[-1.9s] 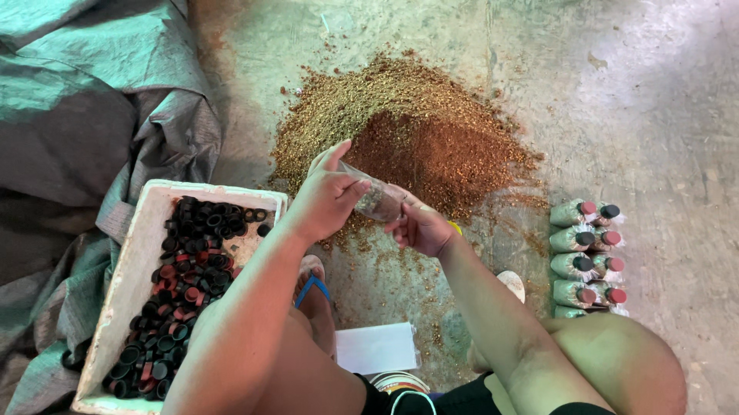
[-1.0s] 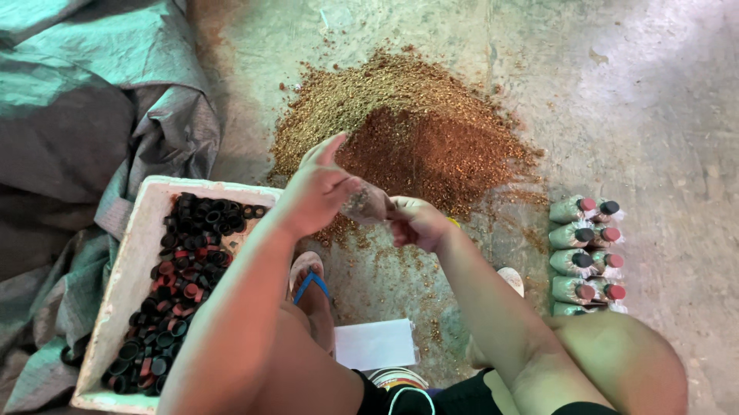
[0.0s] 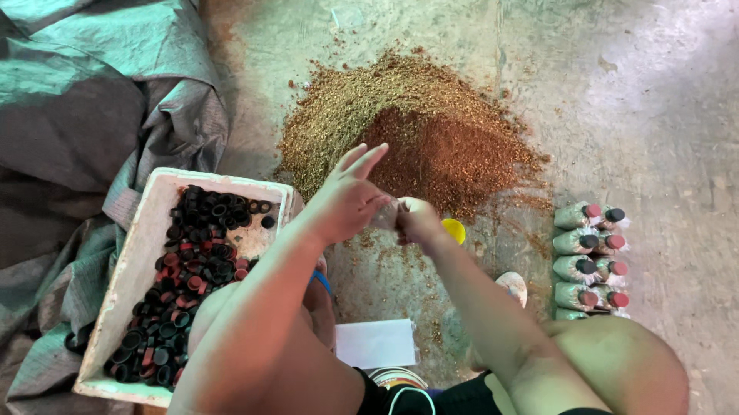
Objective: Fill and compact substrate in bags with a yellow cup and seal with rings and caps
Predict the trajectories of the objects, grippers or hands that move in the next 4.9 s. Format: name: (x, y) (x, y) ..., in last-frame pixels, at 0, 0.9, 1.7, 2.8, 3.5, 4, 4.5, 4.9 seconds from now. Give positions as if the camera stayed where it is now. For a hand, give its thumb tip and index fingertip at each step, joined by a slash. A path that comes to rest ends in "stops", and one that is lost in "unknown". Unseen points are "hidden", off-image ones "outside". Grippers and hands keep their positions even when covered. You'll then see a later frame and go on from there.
clear plastic bag of substrate: (385, 214) (379, 215) (389, 211) (408, 219) (374, 230) (368, 228) (367, 232) (364, 236)
left hand: (390, 199)/(389, 203) (383, 198)/(383, 199) (379, 181)/(378, 174) (420, 246)/(406, 209) (342, 230)/(339, 231) (337, 216)/(335, 218) (337, 227)/(334, 225) (350, 229)/(347, 229)
right hand: (388, 212)/(386, 213) (388, 223)/(384, 221) (375, 223)/(380, 192) (407, 179)/(400, 188) (382, 225)/(383, 227) (380, 234)/(387, 237) (375, 226)/(383, 230) (363, 228)/(371, 228)

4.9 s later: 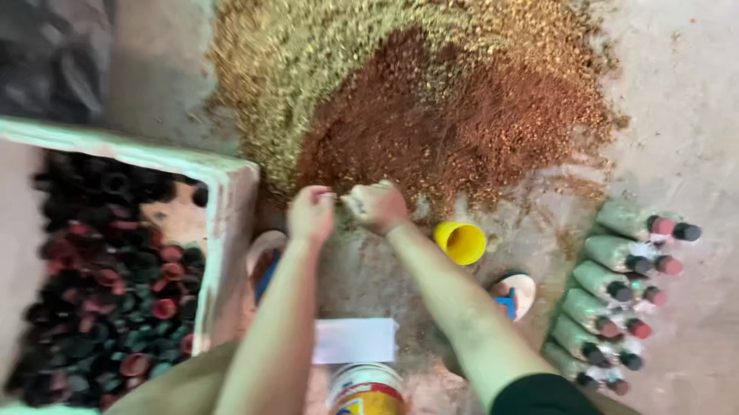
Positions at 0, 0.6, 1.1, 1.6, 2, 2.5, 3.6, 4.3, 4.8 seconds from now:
clear plastic bag of substrate: (348, 212) (380, 218) (388, 215) (392, 225) (384, 217) (386, 230) (364, 196) (384, 212) hidden
yellow plastic cup: (461, 242) (461, 242) (461, 242) (461, 242) (461, 242) (461, 242) (407, 186) (425, 208) (412, 236)
left hand: (329, 193)/(325, 188) (365, 210)/(353, 204) (377, 201)/(377, 190) (384, 222)/(381, 210) (369, 212)/(363, 217) (366, 229)/(371, 235) (356, 202)/(360, 190) (377, 218)/(378, 200) (397, 221)/(402, 208)
right hand: (347, 200)/(357, 200) (384, 208)/(402, 188) (395, 218)/(399, 210) (406, 214)/(406, 211) (401, 233)/(395, 232) (406, 248)/(415, 242) (388, 189)/(417, 182) (421, 218)/(429, 174) (420, 234)/(399, 210)

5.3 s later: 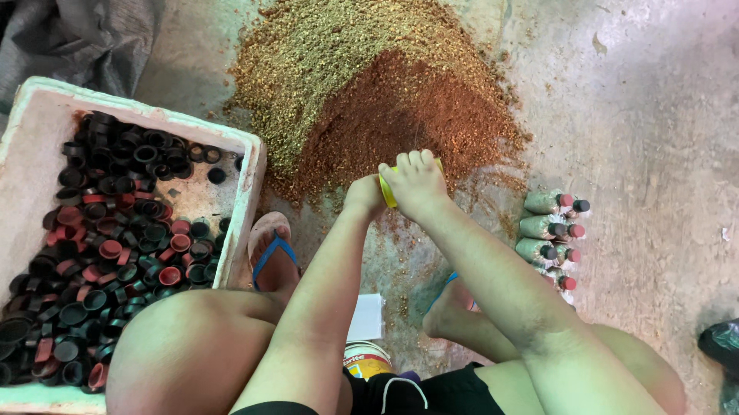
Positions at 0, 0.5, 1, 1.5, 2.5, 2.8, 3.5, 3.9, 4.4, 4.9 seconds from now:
clear plastic bag of substrate: hidden hidden (372, 198) (370, 200) (370, 202) (371, 204) (356, 202) (345, 203) (356, 195) (340, 193)
yellow plastic cup: (400, 184) (395, 185) (415, 184) (414, 207) stops
left hand: (386, 193)/(389, 189) (378, 197)/(378, 194) (371, 204)/(369, 194) (361, 201)/(362, 200) (359, 200)/(353, 205) (359, 200)/(348, 203) (348, 214)/(347, 218) (352, 197)/(353, 197) (352, 209)/(335, 185) (306, 187)/(295, 182)
right hand: (401, 188)/(390, 173) (396, 193)/(382, 176) (407, 200)/(417, 172) (402, 221)/(436, 194) (385, 204)/(387, 219) (384, 201)/(383, 210) (347, 217)/(357, 176) (348, 195)/(348, 192) (367, 170)/(368, 186) (352, 177)/(361, 193)

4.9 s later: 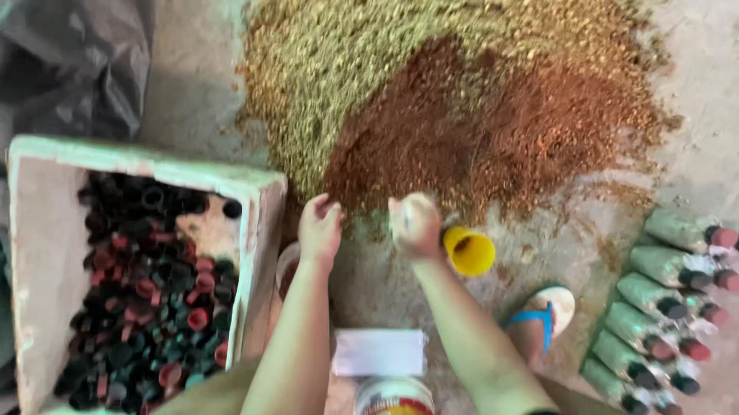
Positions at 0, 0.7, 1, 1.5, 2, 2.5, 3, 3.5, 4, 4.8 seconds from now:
clear plastic bag of substrate: (376, 222) (370, 228) (388, 233) (396, 230) (371, 219) (371, 218) (406, 235) (417, 250) (403, 239) (406, 250)
left hand: (340, 204)/(330, 194) (353, 221)/(346, 208) (400, 252)/(387, 200) (405, 253)/(396, 217) (348, 214)/(335, 197) (344, 207)/(336, 194) (423, 267)/(405, 208) (426, 281)/(408, 240) (385, 241)/(378, 214) (391, 251)/(385, 252)
right hand: (391, 201)/(403, 221) (374, 198)/(390, 214) (391, 197)/(393, 215) (406, 195)/(393, 201) (385, 199)/(396, 219) (386, 217)/(395, 213) (398, 226)/(401, 190) (423, 258)/(435, 229) (406, 262)/(409, 254) (441, 250)/(493, 219)

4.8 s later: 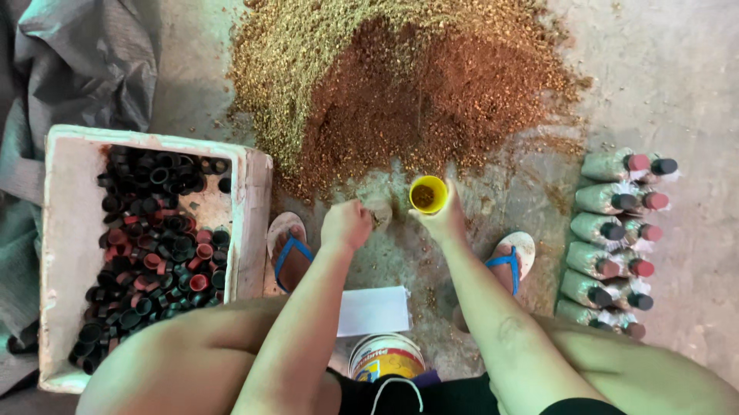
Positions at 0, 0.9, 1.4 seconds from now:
yellow plastic cup: (428, 195) (413, 147) (379, 201)
left hand: (363, 211)/(359, 216) (359, 189)/(358, 205) (363, 192)/(367, 203)
right hand: (408, 211)/(449, 179) (403, 165)/(434, 134) (407, 210)/(383, 185)

